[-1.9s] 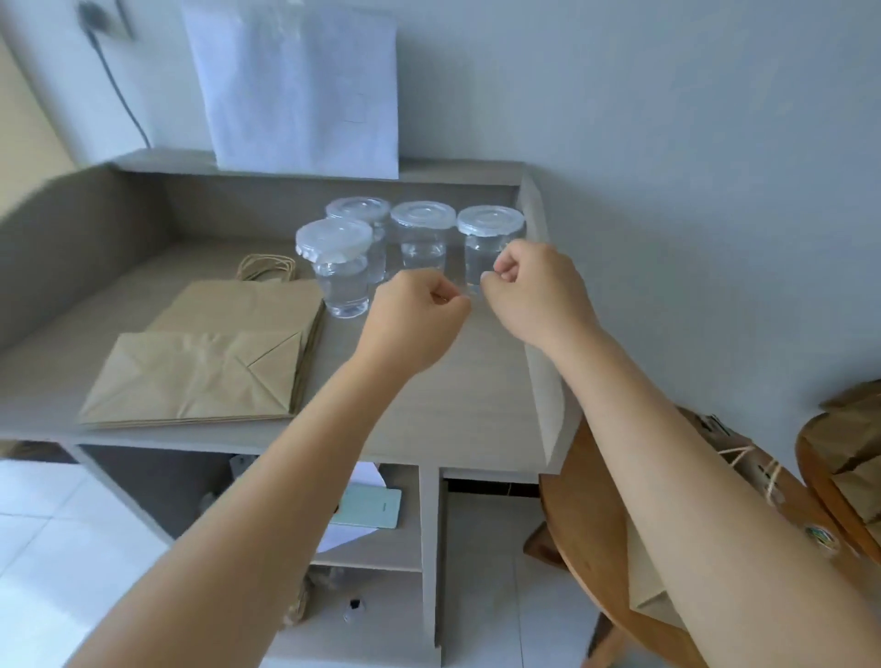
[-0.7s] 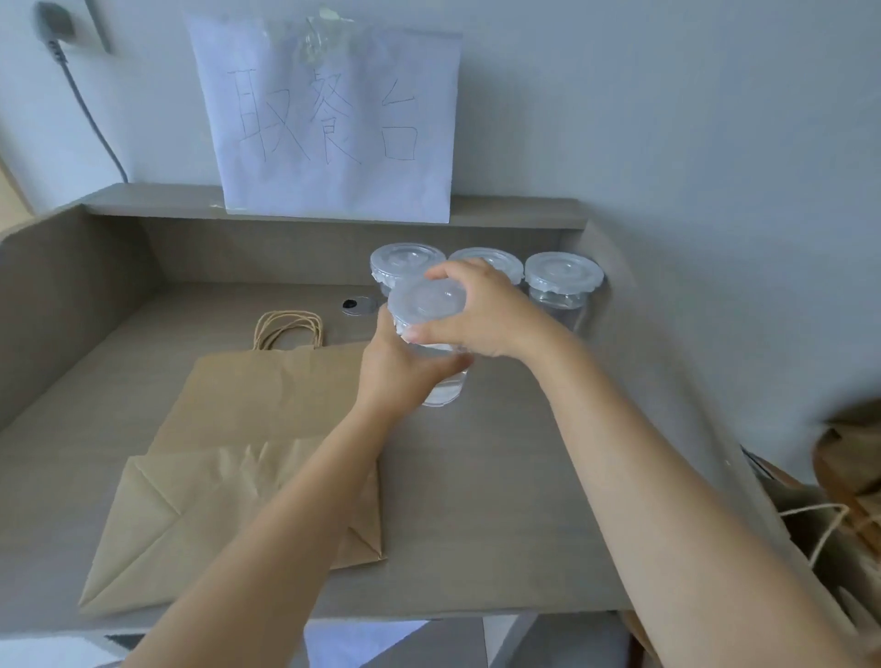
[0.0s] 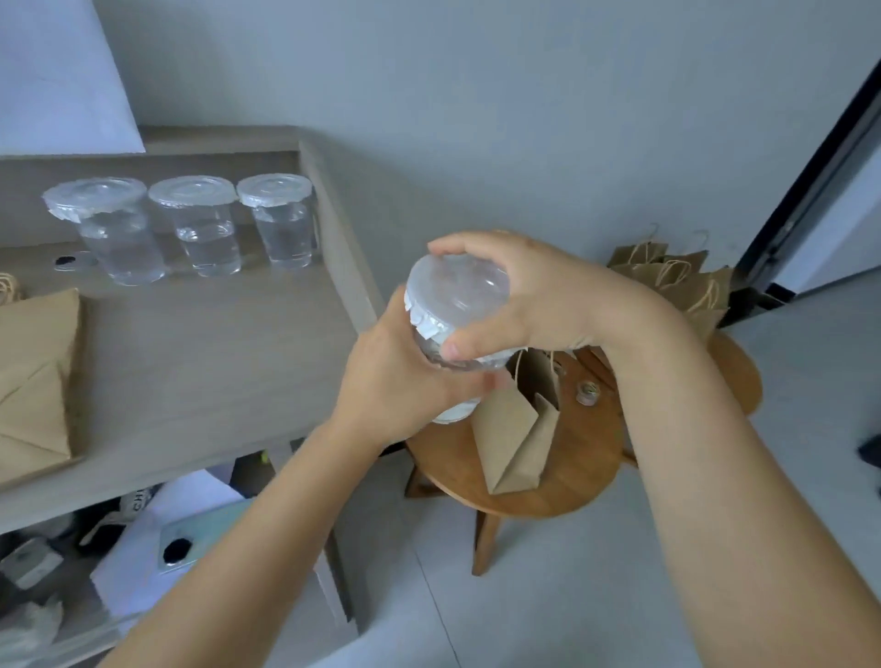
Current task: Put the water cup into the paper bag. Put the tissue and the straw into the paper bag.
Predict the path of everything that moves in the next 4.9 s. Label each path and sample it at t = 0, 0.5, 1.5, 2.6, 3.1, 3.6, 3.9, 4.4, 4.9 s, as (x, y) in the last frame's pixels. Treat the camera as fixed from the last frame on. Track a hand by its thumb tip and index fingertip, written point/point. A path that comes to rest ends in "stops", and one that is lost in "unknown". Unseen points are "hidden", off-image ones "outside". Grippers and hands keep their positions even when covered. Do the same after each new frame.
clear lidded plastic water cup: (457, 324) (611, 370) (559, 294) (517, 424) (515, 426) (530, 423) (530, 423) hidden hidden
brown paper bag with handles: (518, 424) (518, 424) (531, 425) (528, 436) (526, 444) (507, 465) stops
left hand: (507, 378)/(460, 285) (625, 418)/(601, 352) (533, 367)/(520, 369) (524, 422)/(499, 372) (525, 420)/(498, 373) (520, 349)/(506, 342) (472, 333)/(471, 339) (453, 352)/(442, 347) (459, 356)/(448, 348)
right hand: (432, 349)/(421, 244) (591, 391)/(578, 320) (546, 315)/(544, 273) (524, 444)/(509, 405) (522, 445)/(506, 406) (534, 316)/(529, 318) (513, 315)/(507, 317) (468, 354)/(465, 356) (472, 358)/(469, 358)

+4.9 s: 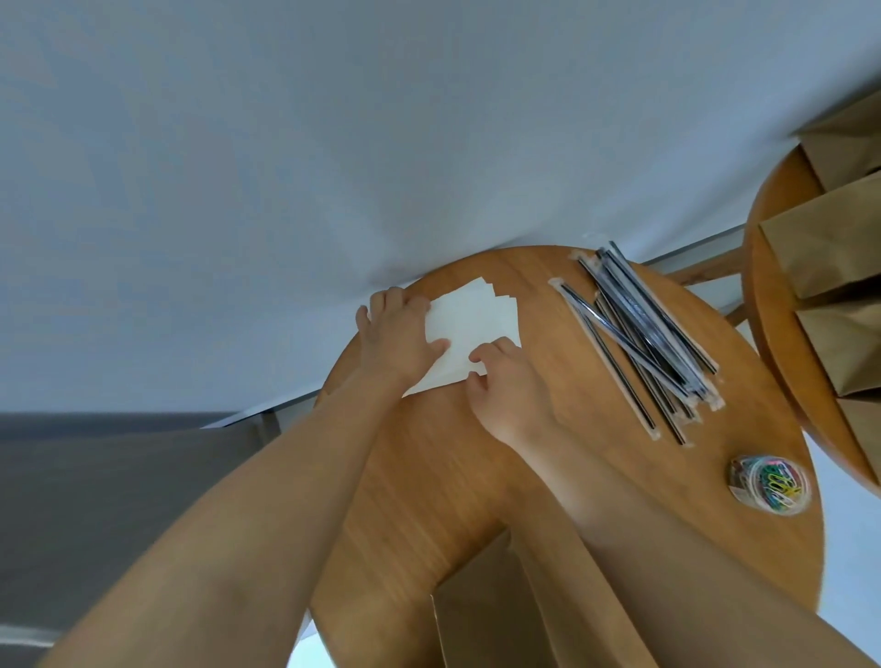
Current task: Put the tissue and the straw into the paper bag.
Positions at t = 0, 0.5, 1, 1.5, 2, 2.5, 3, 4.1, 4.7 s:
brown paper bag with handles: (516, 606) (516, 606) (516, 606) (516, 606) (516, 606) (516, 606) (516, 606) (516, 606) (542, 583)
white tissue: (465, 335) (465, 335) (468, 334) (468, 318) (492, 387) (535, 397) (533, 391) hidden hidden
wrapped black straw: (606, 358) (606, 358) (606, 358) (606, 358) (606, 358) (595, 351) (554, 411) hidden hidden
left hand: (447, 332)/(424, 300) (450, 341)/(425, 298) (445, 337)/(427, 296) (450, 320)/(444, 319) (507, 357)/(499, 343) (533, 373)/(525, 357) (535, 375)/(544, 370) outside outside
right hand: (472, 367)/(469, 350) (471, 366)/(470, 348) (481, 369)/(481, 354) (471, 343)/(467, 353) (505, 367)/(487, 353) (614, 378)/(619, 374) (550, 429)/(559, 432) unknown

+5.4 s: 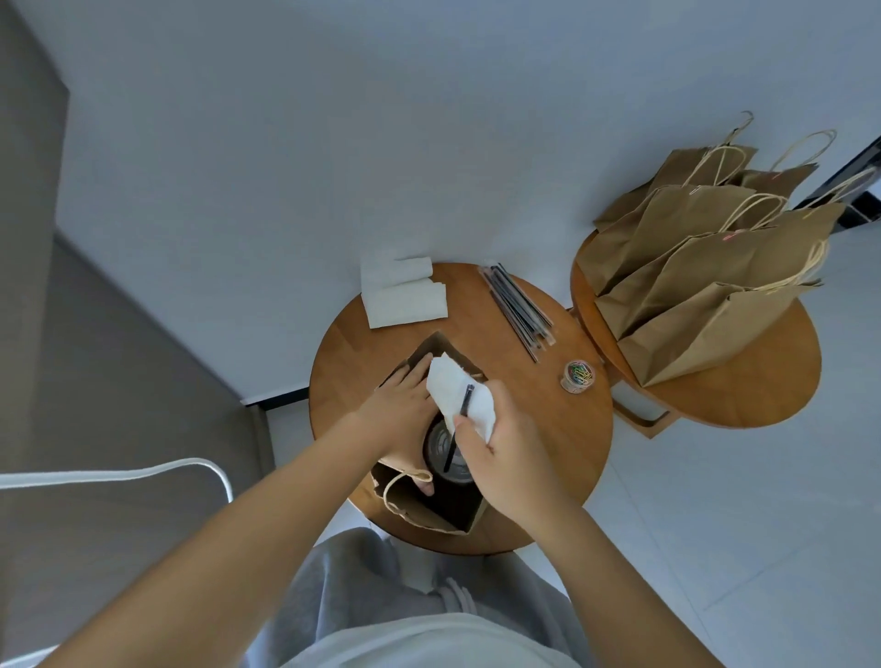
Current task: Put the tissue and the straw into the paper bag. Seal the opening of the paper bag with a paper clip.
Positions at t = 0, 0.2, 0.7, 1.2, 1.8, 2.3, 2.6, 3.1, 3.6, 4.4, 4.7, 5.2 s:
brown paper bag with handles: (434, 448) (448, 442) (469, 429) (463, 423) (452, 442) (450, 439) (456, 437) (456, 448) (467, 448) stops
white tissue: (460, 394) (434, 430) (431, 463) (454, 456) (452, 426) (438, 401) (421, 403) hidden hidden hidden hidden hidden
wrapped black straw: (458, 427) (440, 438) (438, 490) (457, 468) (444, 434) (441, 399) hidden hidden hidden hidden hidden hidden
small white paper clip: hidden hidden hidden hidden hidden hidden hidden hidden hidden hidden (573, 354) (511, 363)
left hand: (441, 482)/(460, 367) (427, 475)/(446, 361) (451, 434)/(490, 402) (442, 424)/(500, 373) (406, 468)/(442, 364) (389, 454)/(403, 354) (396, 451)/(408, 355) (444, 354)/(465, 340) (563, 339)/(554, 354) (555, 374)/(557, 384) (560, 355)/(559, 369) (409, 355)/(453, 340)
right hand: (452, 407)/(463, 384) (432, 441)/(436, 434) (409, 497)/(421, 490) (442, 473)/(441, 455) (441, 426)/(445, 411) (427, 392)/(437, 387) (414, 422)/(423, 405) (496, 408)/(499, 424) (589, 381)/(586, 393) (585, 376)/(586, 379) (576, 355)/(572, 354) (511, 367)/(505, 360)

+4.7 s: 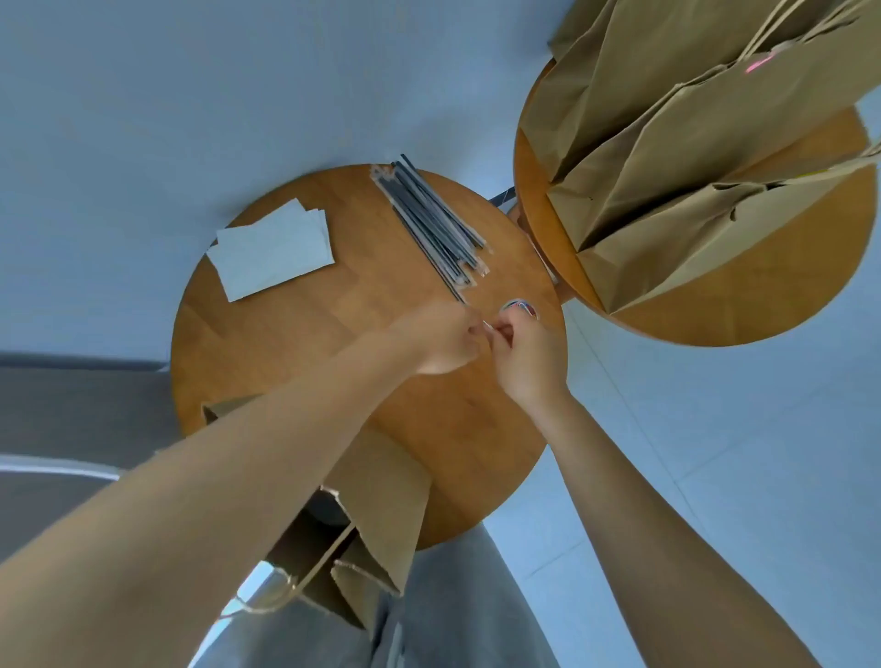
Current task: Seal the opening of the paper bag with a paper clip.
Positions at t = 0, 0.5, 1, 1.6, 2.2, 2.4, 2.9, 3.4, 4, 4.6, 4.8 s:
brown paper bag with handles: (337, 510) (337, 510) (329, 537) (323, 536) (325, 533) (320, 539) (315, 541) (310, 548) (300, 548) (574, 585) (787, 584)
small white paper clip: (487, 326) (244, 551) (245, 617) (239, 608) (250, 589) (249, 587) (249, 580) (265, 562) (283, 558) (644, 602) outside
left hand: (466, 335)/(468, 352) (177, 442)/(262, 383) (295, 524)/(278, 539) (293, 503)/(276, 536) (302, 503)/(300, 505) (295, 495)/(291, 518) (292, 493)/(282, 512) (280, 491)/(293, 494) (241, 473)/(259, 452) (539, 538)/(521, 509) (765, 532)/(728, 511)
right hand: (492, 326)/(486, 326) (300, 486)/(271, 496) (284, 541)/(278, 525) (293, 522)/(273, 544) (295, 513)/(279, 529) (293, 515)/(274, 536) (291, 513)/(279, 534) (298, 514)/(299, 529) (361, 575)/(375, 571) (727, 579)/(713, 565) outside

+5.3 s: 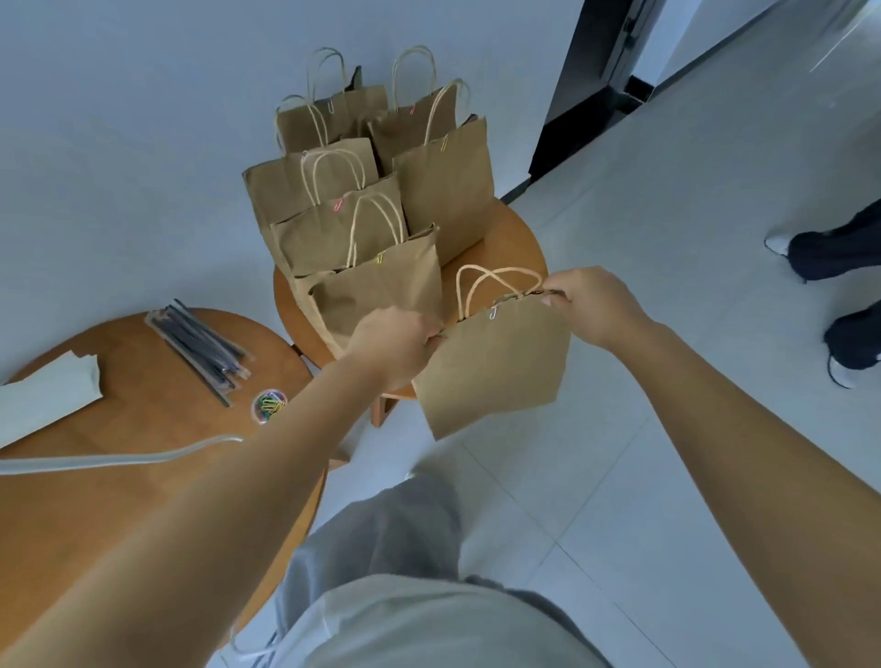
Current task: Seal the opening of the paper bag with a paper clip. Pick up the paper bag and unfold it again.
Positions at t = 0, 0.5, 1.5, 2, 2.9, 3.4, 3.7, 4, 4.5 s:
brown paper bag with handles: (493, 358) (513, 267) (486, 241) (502, 224) stops
small white paper clip: (493, 311) (529, 185) (517, 147) (551, 171) hidden hidden hidden hidden hidden
left hand: (439, 325)/(426, 336) (486, 209)/(474, 231) (453, 182)/(444, 188) (285, 355)/(290, 370) unknown
right hand: (555, 290)/(555, 303) (562, 172)/(562, 185) (535, 134)/(515, 127) (345, 298)/(314, 296) unknown

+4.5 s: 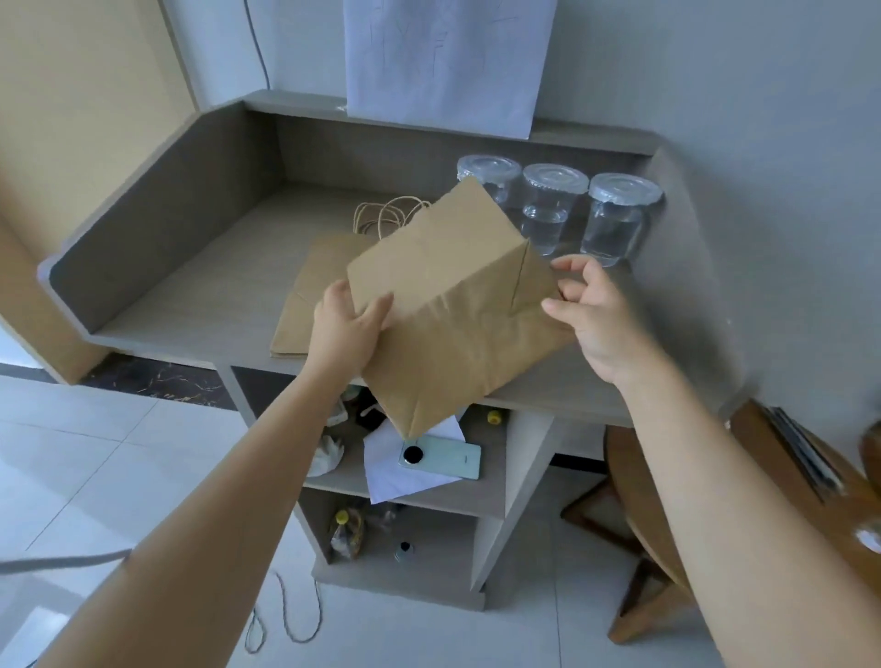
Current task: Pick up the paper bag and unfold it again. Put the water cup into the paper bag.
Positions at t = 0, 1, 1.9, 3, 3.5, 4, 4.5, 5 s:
brown paper bag with handles: (454, 303) (631, 207) outside outside outside (838, 552) (850, 502) outside
left hand: (391, 288)/(353, 279) (549, 259)/(570, 272) outside (794, 480)/(789, 482) (777, 496)/(777, 449) (738, 480)/(736, 480) (763, 454)/(751, 461) (814, 297)/(785, 307)
right hand: (543, 303)/(549, 271) (685, 55)/(615, 139) outside outside outside (854, 512)/(858, 516) (846, 443)/(816, 437) (806, 306)/(791, 317)

